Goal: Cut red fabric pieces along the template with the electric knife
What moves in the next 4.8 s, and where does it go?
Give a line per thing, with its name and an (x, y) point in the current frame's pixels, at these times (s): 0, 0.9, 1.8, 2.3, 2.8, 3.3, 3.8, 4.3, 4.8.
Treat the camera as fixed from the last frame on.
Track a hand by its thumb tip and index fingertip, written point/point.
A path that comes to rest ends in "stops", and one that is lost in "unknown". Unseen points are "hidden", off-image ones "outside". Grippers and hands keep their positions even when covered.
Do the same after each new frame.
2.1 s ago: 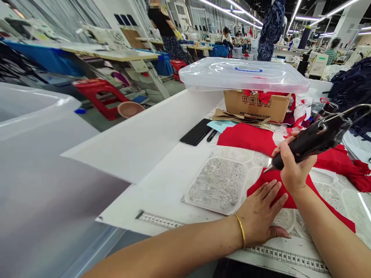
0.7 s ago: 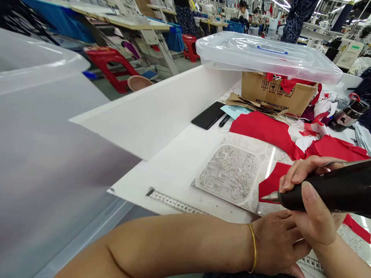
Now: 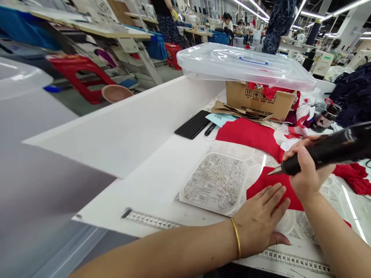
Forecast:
black electric knife: (328, 151) (316, 142) (313, 154) (335, 140) (330, 142) (347, 141) (349, 143) (344, 144) (357, 142)
left hand: (293, 250)/(289, 199) (286, 238)/(280, 191) (291, 246)/(282, 199) (286, 231)/(279, 189) (285, 230)/(278, 189) (295, 206)/(293, 185) (294, 199)/(293, 182) stops
right hand: (298, 145)/(310, 140) (286, 139)/(295, 137) (274, 156)/(282, 155) (305, 139)/(314, 135) (299, 140)/(307, 141) (316, 138)/(323, 137) (316, 139)/(325, 136) (313, 141)/(320, 140) (324, 139)/(330, 137)

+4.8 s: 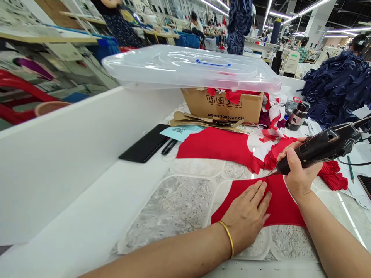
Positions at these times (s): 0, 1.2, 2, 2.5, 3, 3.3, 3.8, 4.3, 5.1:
black electric knife: (319, 148) (320, 144) (304, 213) (286, 233) (311, 223) (322, 219) (346, 214) (357, 210) outside
left hand: (270, 212)/(270, 192) (269, 212)/(270, 193) (251, 203)/(257, 193) (251, 200)/(257, 192) (254, 211)/(262, 199) (254, 211)/(260, 198) (261, 221)/(271, 211) (264, 209)/(279, 203) (274, 212)/(289, 207)
right hand: (287, 148)/(294, 143) (291, 144)/(299, 144) (262, 208)/(278, 191) (240, 227)/(250, 211) (277, 211)/(293, 194) (281, 209)/(296, 195) (306, 205)/(321, 194) (309, 205)/(324, 190) (335, 206)/(354, 194)

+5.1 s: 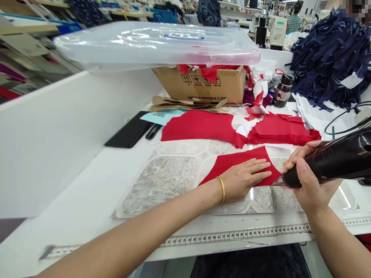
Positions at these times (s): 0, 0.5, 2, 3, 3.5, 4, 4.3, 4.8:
black electric knife: (332, 160) (340, 159) (361, 165) hidden hidden (329, 149) (327, 136) (364, 120)
red fabric piece: (243, 163) (243, 163) (243, 163) (251, 173) (150, 187) (133, 185) (100, 194) (113, 188)
left hand: (256, 180)/(271, 175) (256, 183)/(276, 178) (265, 184)/(289, 182) (211, 180)/(204, 187) (76, 186)/(88, 188) (109, 199)/(120, 191) (153, 183)/(164, 173) (254, 138)/(261, 135)
right hand: (293, 159)/(310, 146) (303, 157)/(315, 145) (324, 161)/(340, 153) unknown

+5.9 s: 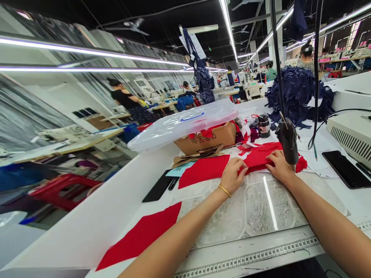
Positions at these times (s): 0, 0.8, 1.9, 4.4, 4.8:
red fabric piece: (258, 160) (244, 207) (245, 208) (241, 210) (246, 207)
left hand: (245, 167)/(245, 171) (212, 200)/(205, 206) (225, 225)/(233, 209) (243, 176)/(250, 171) (232, 217)/(242, 208)
right hand: (267, 164)/(264, 161) (262, 190)/(268, 186) (283, 171)/(280, 173) unknown

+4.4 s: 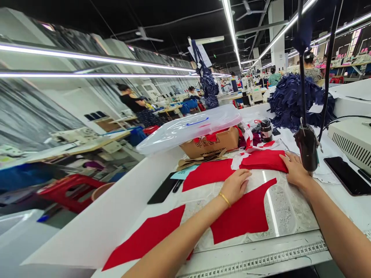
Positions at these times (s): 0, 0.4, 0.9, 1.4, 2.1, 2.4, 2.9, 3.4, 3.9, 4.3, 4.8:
black electric knife: (307, 147) (307, 147) (307, 147) (307, 147) (307, 147) (307, 147) (307, 147) (307, 147) (307, 147) (307, 147) (286, 163)
red fabric piece: (243, 214) (247, 212) (232, 215) stops
sheer red mesh piece: hidden hidden (209, 174) (207, 176) (209, 176) (207, 176) (223, 182) (219, 210) (237, 218) (239, 215) (229, 210)
left hand: (246, 180)/(252, 176) (234, 221)/(244, 212) (223, 193)/(228, 182) (227, 191)/(232, 184) (236, 181)/(239, 184) (237, 183)/(239, 185) (221, 178)/(223, 178) (191, 216)/(200, 216) (218, 215)/(209, 225) (217, 207)/(211, 213) (270, 218)/(273, 197)

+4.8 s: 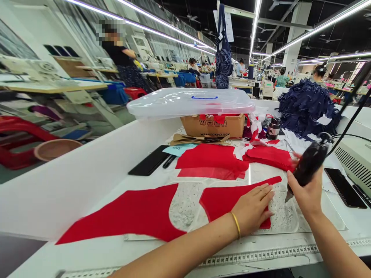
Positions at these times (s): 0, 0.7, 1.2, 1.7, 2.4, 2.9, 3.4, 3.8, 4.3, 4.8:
black electric knife: (309, 164) (304, 145) (305, 146) (303, 146) (311, 152) (305, 161) (296, 175) (285, 191) (224, 195) (207, 199)
left hand: (271, 214)/(276, 194) (285, 207)/(281, 186) (285, 206)/(281, 187) (286, 206)/(281, 187) (275, 212)/(274, 190) (259, 244)/(261, 210) (258, 241)/(262, 208) (209, 215)/(235, 201) (205, 220)/(225, 212) (204, 217)/(221, 209)
right hand: (289, 169)/(304, 157) (286, 149)/(297, 149) (286, 149)/(296, 146) (284, 150)/(294, 150) (291, 155)/(300, 151) unknown

